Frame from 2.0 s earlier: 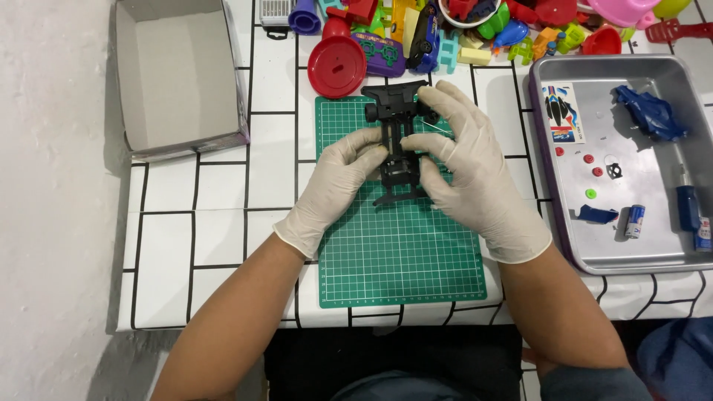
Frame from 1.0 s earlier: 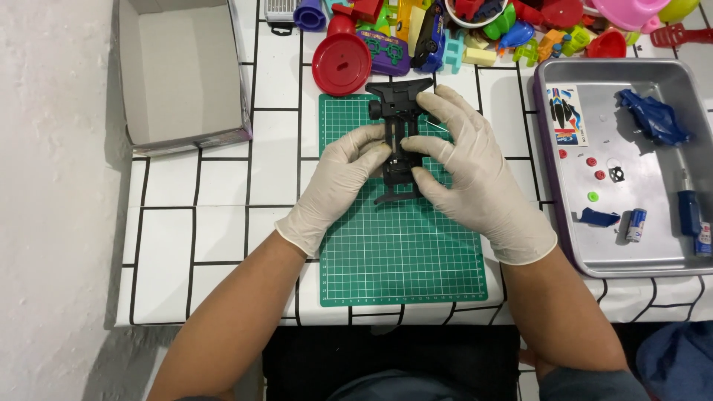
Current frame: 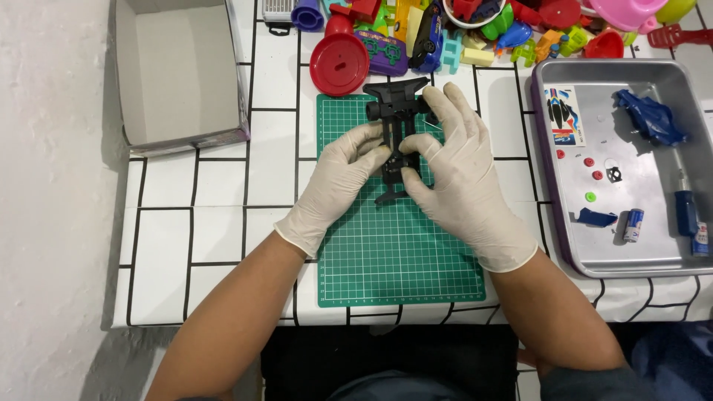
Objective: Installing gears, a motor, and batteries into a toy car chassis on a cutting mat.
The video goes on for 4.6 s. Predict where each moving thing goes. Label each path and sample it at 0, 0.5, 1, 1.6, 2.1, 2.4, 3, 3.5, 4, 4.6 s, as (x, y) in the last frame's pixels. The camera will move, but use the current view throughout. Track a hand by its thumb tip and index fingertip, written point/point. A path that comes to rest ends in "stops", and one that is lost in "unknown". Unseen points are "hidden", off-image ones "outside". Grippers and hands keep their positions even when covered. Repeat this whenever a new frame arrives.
black toy car chassis: (398, 140) (395, 138) (395, 137) (385, 131) (368, 131) (365, 133) (360, 134) (358, 135) (357, 138) (371, 139)
small silver and blue motor: hidden hidden hidden (438, 196) (438, 196) (438, 196) (432, 190) (421, 206) (420, 214) (391, 147)
left hand: (388, 150)/(396, 124) (382, 146)/(389, 125) (380, 141)/(391, 123) (377, 130)/(385, 114) (348, 115)/(370, 103) (348, 123)/(369, 107) (345, 121)/(358, 106) (344, 123)/(358, 109) (350, 127)/(357, 114) (365, 134)/(380, 124)
right hand: (405, 165)/(410, 148) (432, 155)/(407, 138) (401, 168)/(393, 146) (441, 141)/(425, 104) (383, 193)/(386, 121) (435, 151)/(427, 114) (424, 204)/(435, 188) (417, 218)/(421, 198) (420, 231)/(420, 209) (388, 161)/(387, 133)

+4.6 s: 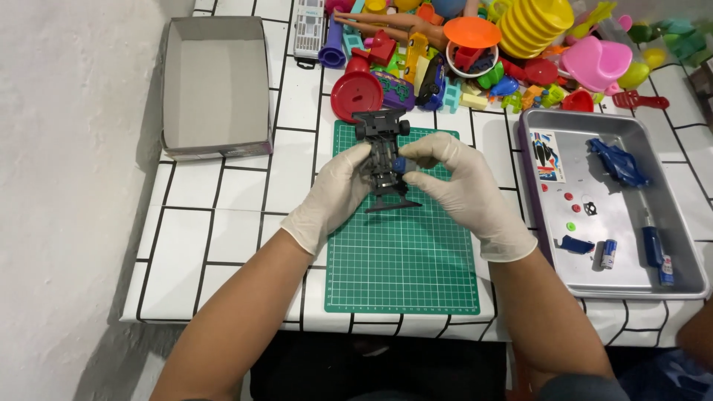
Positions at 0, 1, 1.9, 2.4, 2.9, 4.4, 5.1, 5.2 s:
black toy car chassis: (384, 159) (395, 190) stops
small silver and blue motor: (404, 165) (426, 153) (419, 181) (409, 202) (403, 205) (401, 209) stops
left hand: (380, 154)/(393, 147) (391, 182)/(390, 180) (394, 200)/(398, 175) (396, 236)/(391, 176) (397, 232)/(392, 181) (393, 230)/(391, 189) stops
right hand: (401, 177)/(402, 153) (418, 163)/(425, 141) (416, 194)/(414, 172) (413, 211)/(403, 192) (407, 212)/(401, 198) (408, 216)/(404, 207) stops

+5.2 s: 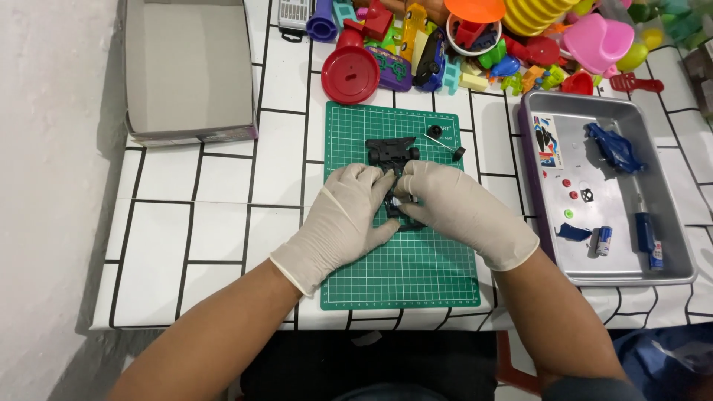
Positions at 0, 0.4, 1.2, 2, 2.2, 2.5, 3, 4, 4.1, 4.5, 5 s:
left hand: (393, 225)/(391, 176) (392, 226)/(390, 179) (399, 203)/(399, 158) (376, 160)/(384, 147) (376, 160)/(385, 146) (376, 164)/(387, 142) (402, 193)/(402, 151) (412, 209)/(410, 152) (409, 209)/(408, 152) (412, 209)/(410, 149) (392, 132)/(395, 118)
right hand: (406, 208)/(402, 199) (403, 206)/(401, 200) (424, 160)/(414, 144) (403, 172)/(404, 154) (401, 171)/(404, 154) (405, 167)/(402, 152) (439, 126)/(440, 101) (451, 110)/(459, 89) (451, 108)/(459, 87) (455, 107)/(461, 85) (471, 117)/(470, 110)

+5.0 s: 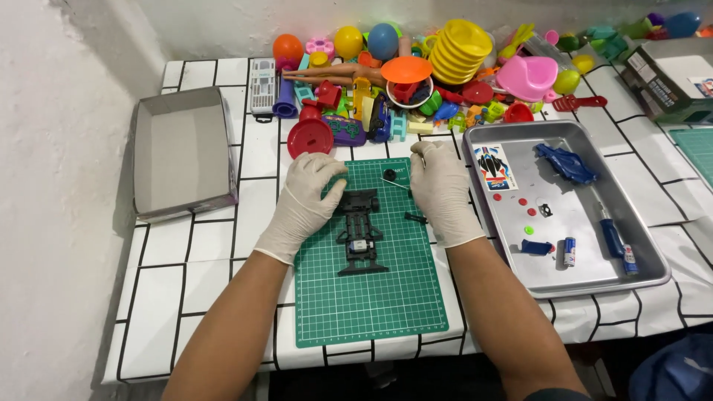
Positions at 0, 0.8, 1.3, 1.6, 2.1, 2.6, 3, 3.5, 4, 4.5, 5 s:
small silver and blue motor: (359, 245) (359, 245) (361, 244) (363, 242) (367, 231) (365, 222) (371, 223) (374, 225) hidden hidden hidden
metal axle with black wheel: (403, 188) (401, 180) (401, 177) (401, 157) (405, 151) (404, 167) (421, 235) (413, 254) stops
left hand: (345, 181)/(346, 170) (346, 217)/(355, 182) (347, 209)/(352, 181) (348, 209)/(360, 184) (354, 244)/(365, 210) (360, 237)/(355, 201) (368, 231)/(364, 207) (373, 222)/(370, 206) (395, 231)/(392, 214) (390, 227)/(391, 213) (387, 224)/(388, 211)
right hand: (416, 158)/(414, 152) (402, 190)/(399, 174) (399, 184)/(399, 173) (399, 168)/(400, 144) (402, 161)/(404, 142) (403, 178)/(405, 158) (417, 247)/(423, 234) (483, 249)/(482, 237) (530, 236)/(528, 233) (527, 238)/(523, 230) (518, 239)/(517, 230)

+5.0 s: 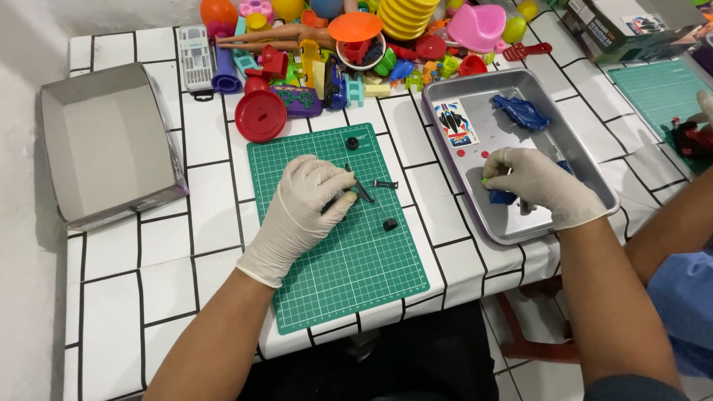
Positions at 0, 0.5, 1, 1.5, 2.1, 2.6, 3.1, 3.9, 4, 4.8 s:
black toy car chassis: (330, 204) (325, 207) (325, 207) (325, 207) (325, 207) (325, 207) (328, 207) (328, 207) (329, 207) (318, 187)
small silver and blue motor: hidden hidden (341, 197) (341, 197) (341, 197) (341, 197) (341, 197) (341, 197) (341, 197) (324, 166)
metal axle with black wheel: (387, 221) (387, 221) (388, 223) (380, 232) (368, 224) (361, 217) (355, 208) (356, 207) (357, 207) (347, 165)
small green gear: (485, 182) (363, 194) (328, 176) (337, 176) (335, 176) (337, 179) (338, 180) (339, 179) (340, 180) (312, 156)
left hand: (357, 193)/(356, 179) (367, 197)/(359, 188) (331, 175)/(330, 177) (339, 178)/(338, 180) (338, 179)/(333, 186) (338, 178)/(333, 185) (339, 180)/(337, 185) (339, 182)/(338, 184) (339, 184)/(340, 187) (311, 154)/(307, 139)
right hand: (486, 191)/(484, 182) (360, 205)/(360, 189) (386, 236)/(380, 210) (389, 245)/(377, 235) (376, 238)/(365, 227) (370, 225)/(370, 216) (365, 219)/(361, 209) (364, 215)/(363, 208) (364, 217)/(363, 208) (358, 174)/(347, 154)

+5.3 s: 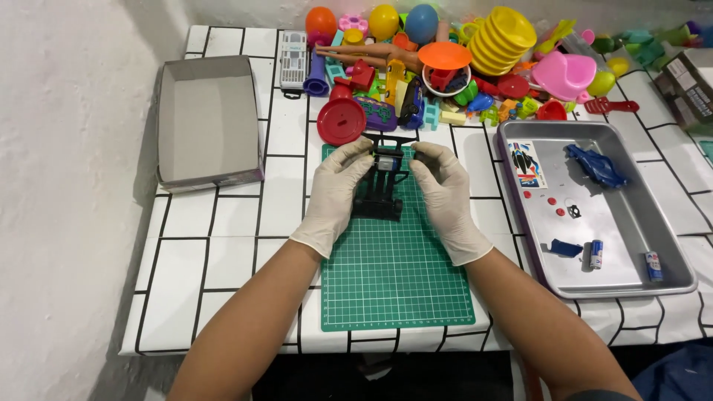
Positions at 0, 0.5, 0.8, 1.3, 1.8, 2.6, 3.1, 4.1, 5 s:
black toy car chassis: (382, 179) (385, 180) (385, 182) (395, 183) (398, 187) (400, 184) (396, 187) (399, 193) (396, 198)
small silver and blue motor: (387, 163) (389, 166) (389, 168) (398, 170) (400, 174) (405, 169) (400, 176) (403, 180) (400, 182)
metal axle with black wheel: (408, 157) (409, 159) (408, 161) (417, 162) (420, 165) (420, 161) (417, 169) (420, 172) (414, 177)
small green gear: (371, 154) (375, 158) (376, 159) (385, 162) (384, 165) (390, 162) (385, 163) (390, 170) (387, 170)
left hand: (378, 157)/(371, 138) (378, 159)/(371, 144) (380, 162)/(375, 145) (386, 165)/(380, 149) (389, 167)/(383, 153) (394, 169)/(384, 144) (385, 167)/(382, 152) (390, 170)/(387, 159) (389, 172)/(384, 161)
right hand: (410, 161)/(416, 144) (414, 169)/(420, 148) (411, 171)/(418, 149) (424, 168)/(428, 149) (424, 172)/(427, 152) (431, 167)/(428, 150) (426, 176)/(428, 156) (424, 177)/(429, 158) (423, 177)/(421, 170)

